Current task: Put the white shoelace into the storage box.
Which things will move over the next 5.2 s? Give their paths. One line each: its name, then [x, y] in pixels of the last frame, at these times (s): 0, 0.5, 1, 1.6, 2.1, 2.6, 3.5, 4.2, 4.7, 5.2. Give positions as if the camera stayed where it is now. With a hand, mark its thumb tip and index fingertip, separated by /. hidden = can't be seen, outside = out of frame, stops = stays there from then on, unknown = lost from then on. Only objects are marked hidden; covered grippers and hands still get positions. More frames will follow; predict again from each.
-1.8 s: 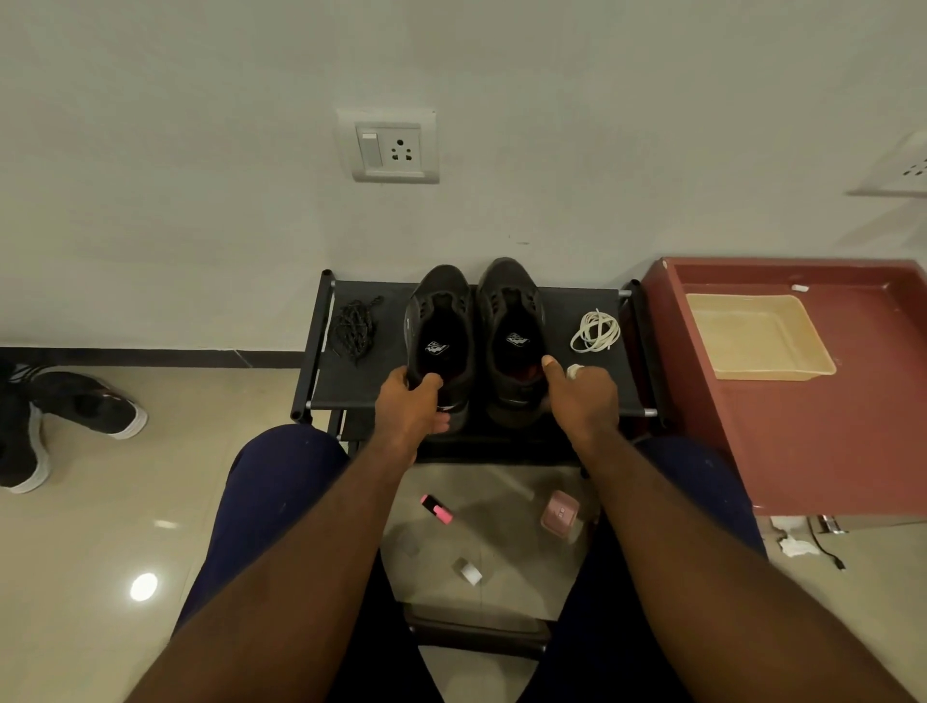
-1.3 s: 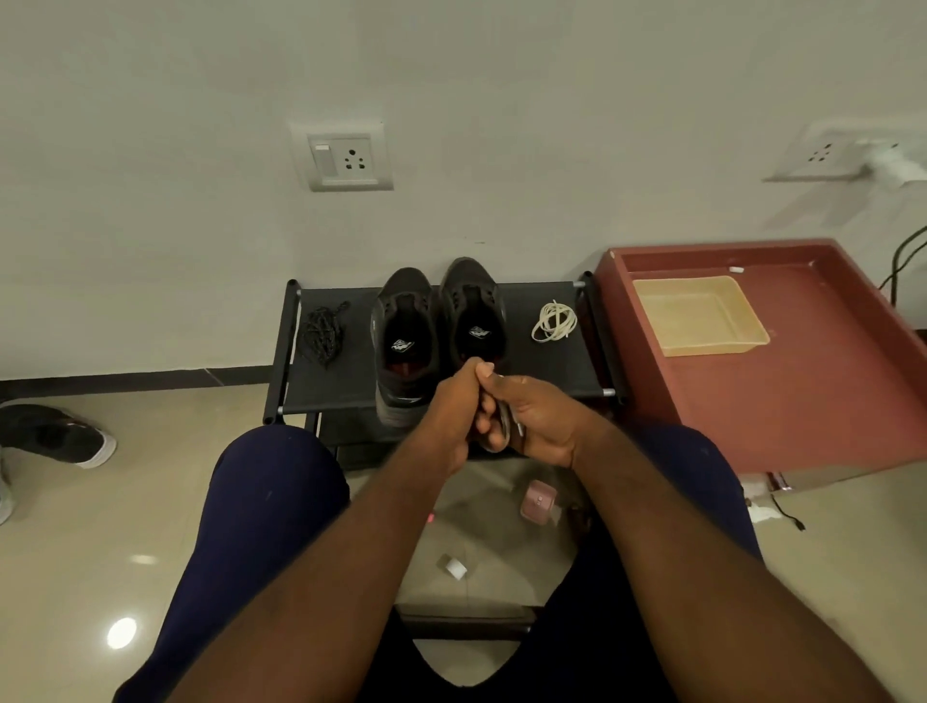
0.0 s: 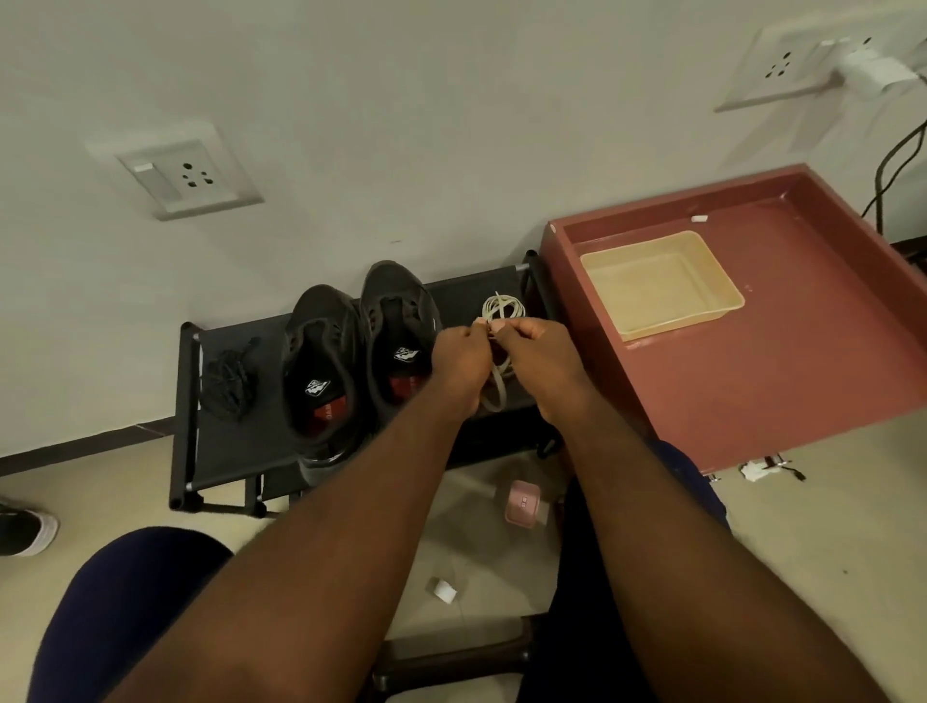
black sneaker: [322, 380] [322, 380] [322, 380] [322, 380] [322, 380] [322, 380] [322, 380] [311, 362] [322, 368] [319, 373]
black sneaker: [400, 341] [400, 341] [400, 341] [400, 341] [400, 341] [400, 341] [400, 341] [389, 346] [397, 345] [472, 335]
white shoelace: [495, 380] [460, 329] [460, 341] [456, 344] [629, 255] hidden hidden hidden hidden hidden
white shoelace: [503, 307] [491, 316] [488, 329] [474, 323] [641, 232] [601, 268] [596, 271] [603, 275] stops
left hand: [477, 316]/[494, 337] [489, 286]/[474, 304] [471, 336]/[459, 321] [469, 310]/[462, 311] [632, 218]/[637, 226] [590, 229]/[607, 227] [576, 289]/[578, 294] [335, 438]/[337, 407] [346, 454]/[340, 425] [343, 458]/[338, 428]
right hand: [501, 321]/[488, 330] [503, 309]/[506, 301] [499, 321]/[502, 316] [473, 335]/[474, 326] [644, 242]/[643, 229] [620, 274]/[613, 274] [613, 286]/[601, 283] [375, 433]/[392, 387] [403, 422]/[421, 419] [466, 413]/[480, 390]

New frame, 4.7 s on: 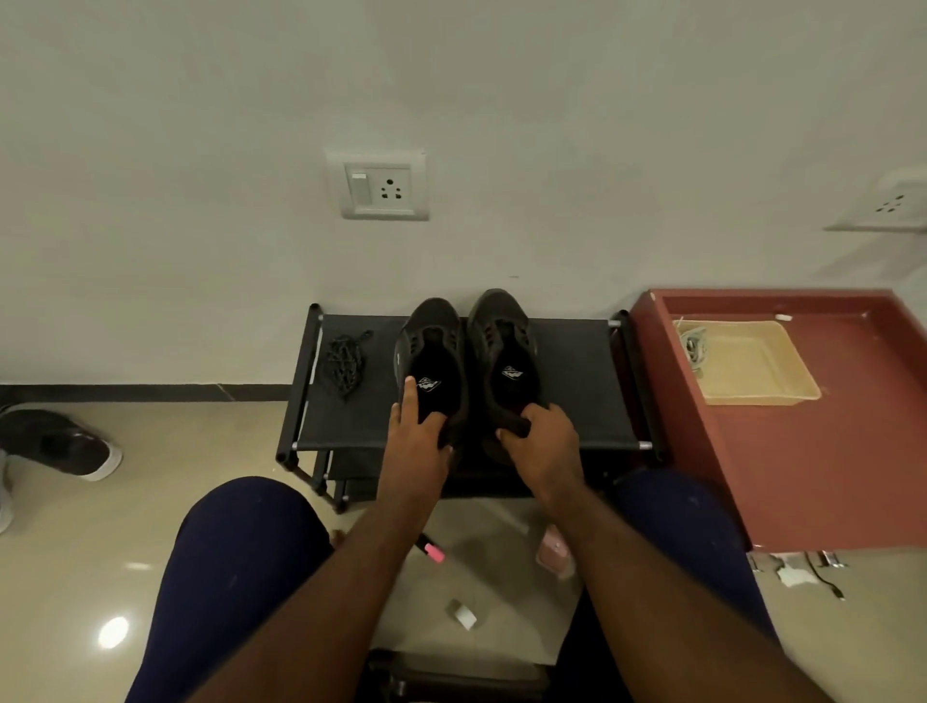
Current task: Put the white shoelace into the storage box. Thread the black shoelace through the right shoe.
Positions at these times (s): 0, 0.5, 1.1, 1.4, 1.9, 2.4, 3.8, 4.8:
black sneaker: [432, 370] [430, 375] [470, 386] [462, 373] [423, 367] [433, 378] stops
black sneaker: [505, 365] [574, 372] [574, 377] stops
black shoelace: [342, 368] [342, 368] [342, 368] [342, 368] [342, 368] [342, 373] [493, 445] [665, 413]
left hand: [447, 449]/[446, 422] [443, 452]/[442, 424] [474, 475]/[482, 459] [462, 464]/[476, 437] [429, 443]/[439, 423] [369, 410]/[363, 399] [432, 467]/[438, 447] [561, 440]/[559, 419]
right hand: [502, 433]/[518, 434] [558, 439]/[573, 422] [478, 439]/[492, 412] [486, 427]/[486, 398] [454, 412]/[464, 384] [443, 409]/[460, 407] [563, 439]/[566, 426] [674, 410]/[653, 415]

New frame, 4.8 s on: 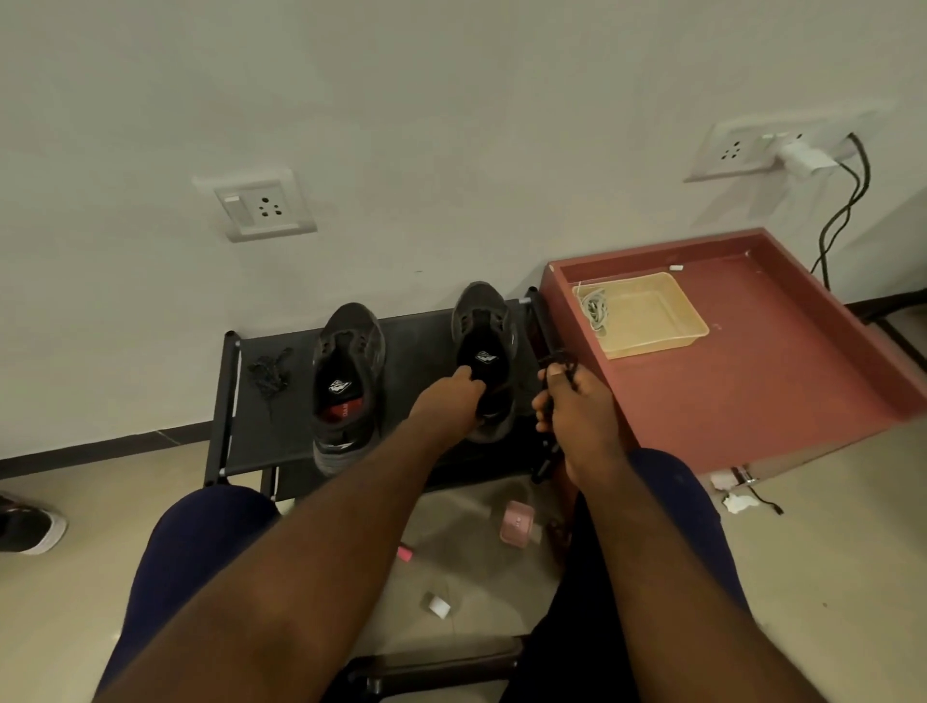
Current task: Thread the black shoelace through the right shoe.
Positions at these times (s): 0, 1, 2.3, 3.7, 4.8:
black sneaker: [485, 355] [431, 416] stops
black shoelace: [555, 370] [514, 423] [521, 357] [429, 460] [513, 414]
left hand: [477, 414]/[475, 396] [394, 378]/[406, 388] [387, 403]/[392, 427] [375, 452]/[392, 444] [455, 461]/[463, 467]
right hand: [555, 365]/[539, 373] [548, 390]/[559, 372] [590, 343]/[586, 347] [446, 428]/[440, 438] [565, 361]/[564, 377]

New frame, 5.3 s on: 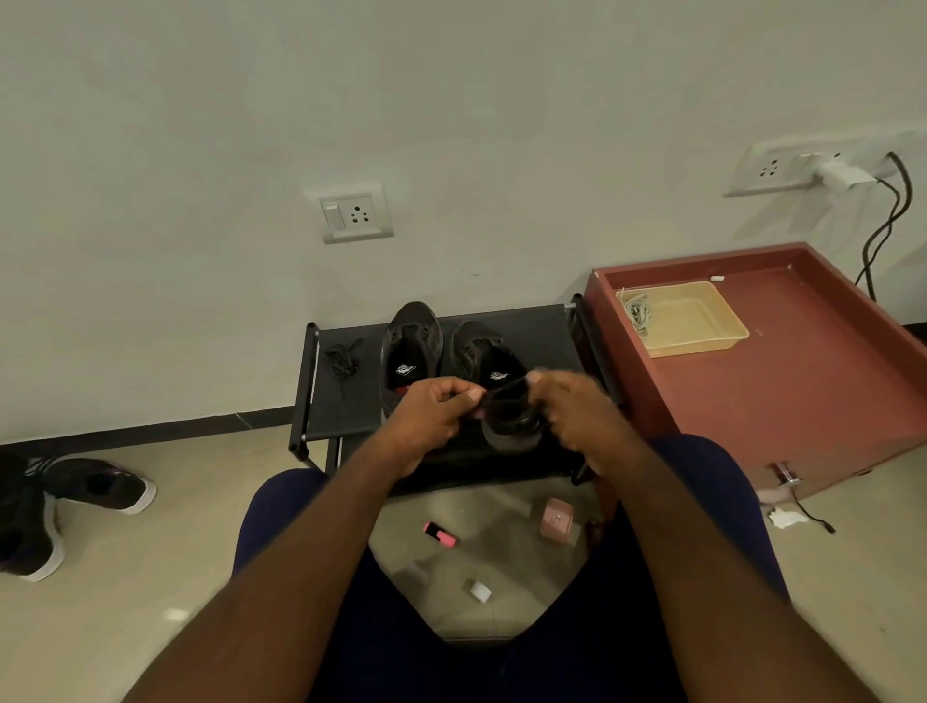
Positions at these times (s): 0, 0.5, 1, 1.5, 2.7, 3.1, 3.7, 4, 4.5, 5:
black shoelace: [507, 386] [530, 401] [548, 381] [562, 366] [561, 315] [536, 350] [545, 351] [548, 362] [543, 357] [523, 345]
left hand: [470, 397]/[477, 402] [513, 404]/[516, 377] [447, 405]/[450, 421] [492, 393]/[505, 399] [483, 353]/[495, 355] [524, 347]/[519, 349] [508, 456]/[498, 449] [505, 459]/[498, 451] [481, 399]/[475, 369] [486, 415]/[489, 370]
right hand: [545, 373]/[542, 398] [526, 364]/[534, 407] [611, 341]/[607, 372] [612, 338]/[599, 356] [570, 323]/[577, 301] [548, 350]/[539, 352] [533, 373]/[526, 379] [482, 400]/[498, 396] [514, 402]/[521, 409] [513, 353]/[511, 357]

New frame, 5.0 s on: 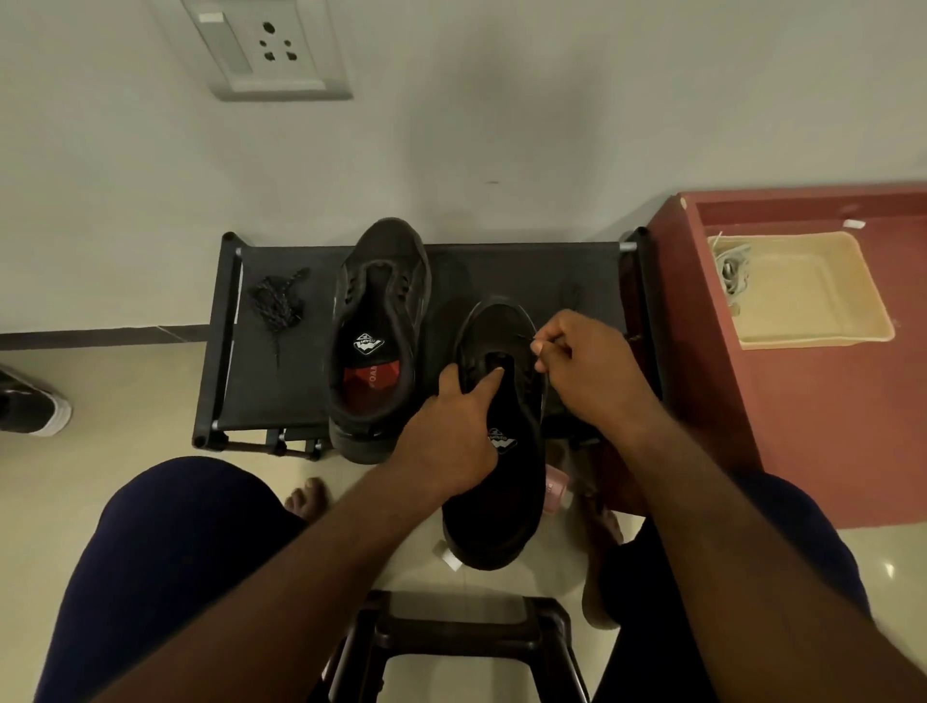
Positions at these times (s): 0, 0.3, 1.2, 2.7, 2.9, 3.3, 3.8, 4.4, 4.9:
black shoelace: [558, 330] [553, 337] [576, 324] [581, 323] [580, 323] [584, 326] [596, 332] [596, 343] [599, 345]
left hand: [486, 435]/[498, 358] [501, 430]/[503, 351] [496, 428]/[498, 350] [492, 425]/[498, 348] [492, 424]/[497, 348] [494, 426]/[496, 349] [490, 415]/[496, 346] [486, 403]/[503, 360] [465, 383]/[460, 343]
right hand: [539, 340]/[536, 348] [533, 347]/[526, 352] [523, 346]/[518, 353] [518, 349]/[515, 358] [519, 354]/[513, 362] [513, 354]/[512, 362] [511, 354]/[506, 362] [514, 360]/[504, 364] [507, 352]/[504, 357]

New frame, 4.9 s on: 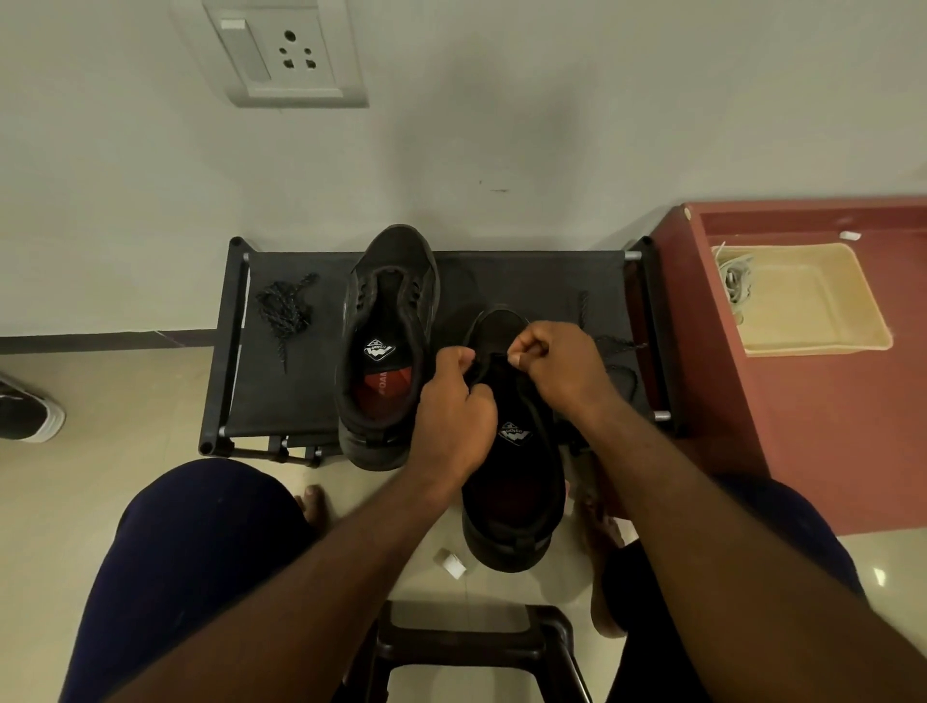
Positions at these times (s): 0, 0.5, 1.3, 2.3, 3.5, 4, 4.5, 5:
black sneaker: [510, 438] [511, 445] [505, 447] [515, 459] [519, 461] [519, 446] [516, 412] [516, 421]
black shoelace: [608, 351] [612, 358] [592, 367] [620, 423] [621, 408] [603, 384] [607, 372] [594, 380]
left hand: [475, 388]/[469, 348] [481, 404]/[468, 355] [500, 375]/[484, 357] [452, 248]/[455, 263] [485, 285]/[459, 282] [493, 343]/[478, 332] [483, 258]/[478, 289] [506, 307]/[503, 298]
right hand: [515, 358]/[513, 362] [500, 347]/[506, 351] [517, 439]/[522, 420] [530, 425]/[534, 390] [522, 416]/[533, 381] [541, 385]/[536, 373] [531, 354]/[531, 365] [600, 415]/[623, 415]

